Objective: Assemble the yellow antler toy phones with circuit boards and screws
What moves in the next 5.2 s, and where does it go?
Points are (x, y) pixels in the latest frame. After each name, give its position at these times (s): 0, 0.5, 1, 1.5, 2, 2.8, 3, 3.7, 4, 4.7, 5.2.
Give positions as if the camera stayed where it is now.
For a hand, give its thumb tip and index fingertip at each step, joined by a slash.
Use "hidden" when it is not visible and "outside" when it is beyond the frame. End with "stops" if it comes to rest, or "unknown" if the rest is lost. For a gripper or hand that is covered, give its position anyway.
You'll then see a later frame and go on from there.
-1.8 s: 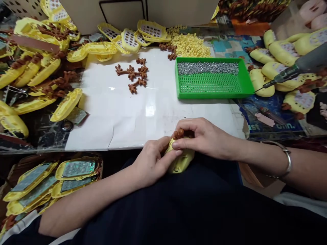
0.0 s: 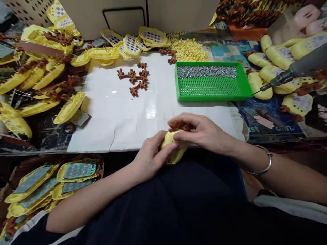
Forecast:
yellow antler toy phone: (174, 146) (164, 118) (164, 125) (161, 121) (166, 122) (171, 127) (168, 129) (165, 127) (173, 122) (209, 122) (202, 123)
gray electric screwdriver: (304, 67) (304, 67) (304, 67) (304, 67) (304, 67) (304, 67) (304, 67) (304, 67) (304, 67) outside outside
left hand: (177, 142)/(171, 146) (173, 131)/(165, 120) (159, 131)/(149, 120) (165, 123)/(153, 116) (163, 129)/(159, 118) (172, 132)/(172, 123) (166, 135)/(169, 123) (160, 133)/(166, 125) (170, 134)/(170, 127) (225, 114)/(210, 115) (215, 115)/(205, 116)
right hand: (172, 134)/(170, 126) (173, 130)/(173, 124) (172, 138)/(173, 116) (166, 123)/(163, 120) (165, 127)/(162, 117) (181, 130)/(182, 111) (175, 132)/(172, 122) (164, 129)/(166, 122) (192, 121)/(189, 101) (313, 23)/(301, 28) (285, 45)/(279, 44)

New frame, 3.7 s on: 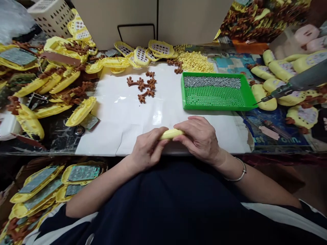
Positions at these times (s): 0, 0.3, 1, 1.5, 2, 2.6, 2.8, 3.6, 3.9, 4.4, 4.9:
yellow antler toy phone: (171, 134) (179, 130) (214, 132) (207, 132) (213, 133) (207, 136) (206, 137) (214, 137) (213, 136) (212, 134) (211, 134)
gray electric screwdriver: (307, 80) (307, 80) outside outside outside hidden outside outside outside outside outside
left hand: (166, 140)/(172, 132) (176, 141)/(176, 134) (231, 125)/(215, 124) (220, 124)/(209, 124) (225, 130)/(212, 117) (217, 129)/(208, 119) (218, 129)/(207, 119) (224, 127)/(216, 123) (223, 125)/(215, 123) (222, 124)/(211, 122) (218, 126)/(212, 122)
right hand: (171, 137)/(172, 130) (199, 130)/(197, 112) (310, 47)/(300, 50) (286, 63)/(279, 61) outside (302, 83)/(280, 98) (264, 96)/(250, 102) (309, 56)/(307, 58) (310, 59)/(308, 61) (307, 61)/(308, 63) outside/(308, 79)

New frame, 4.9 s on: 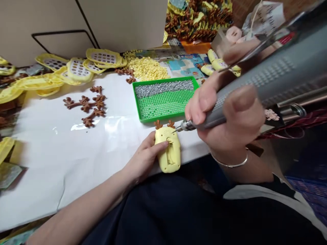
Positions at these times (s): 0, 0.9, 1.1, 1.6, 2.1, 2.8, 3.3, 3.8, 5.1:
yellow antler toy phone: (168, 148) (167, 154) (168, 156) (168, 164) (161, 150) (152, 134) (150, 137) (154, 137) (156, 137)
gray electric screwdriver: (276, 82) (242, 65) (251, 50) (326, 31) (296, 53) (295, 62) (300, 64) (306, 66) (298, 60)
left hand: (171, 140)/(169, 132) (170, 141)/(168, 138) (172, 143)/(169, 140) (173, 173)/(176, 154) unknown

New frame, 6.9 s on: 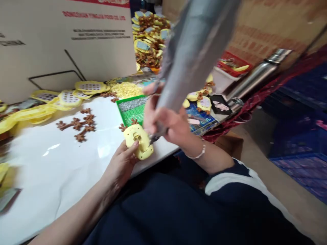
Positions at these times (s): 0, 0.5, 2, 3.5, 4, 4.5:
yellow antler toy phone: (138, 141) (78, 163) (175, 154) hidden hidden hidden
gray electric screwdriver: (192, 54) (185, 80) stops
left hand: (145, 140)/(142, 135) (78, 137)/(90, 146) (139, 155)/(142, 150) (108, 152)/(116, 154) (77, 160)/(87, 159) (81, 161)/(90, 162)
right hand: (143, 105)/(144, 112) (135, 145)/(134, 133) (180, 157)/(177, 150) unknown

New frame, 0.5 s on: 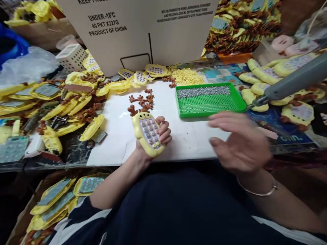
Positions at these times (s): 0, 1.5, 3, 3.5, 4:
yellow antler toy phone: (149, 133) (243, 166) hidden hidden hidden
left hand: (153, 113)/(159, 123) (200, 148)/(199, 144) (174, 134)/(172, 137) (146, 131)/(148, 132) (147, 133)/(149, 136)
right hand: (207, 138)/(215, 125) (254, 173)/(244, 162) unknown

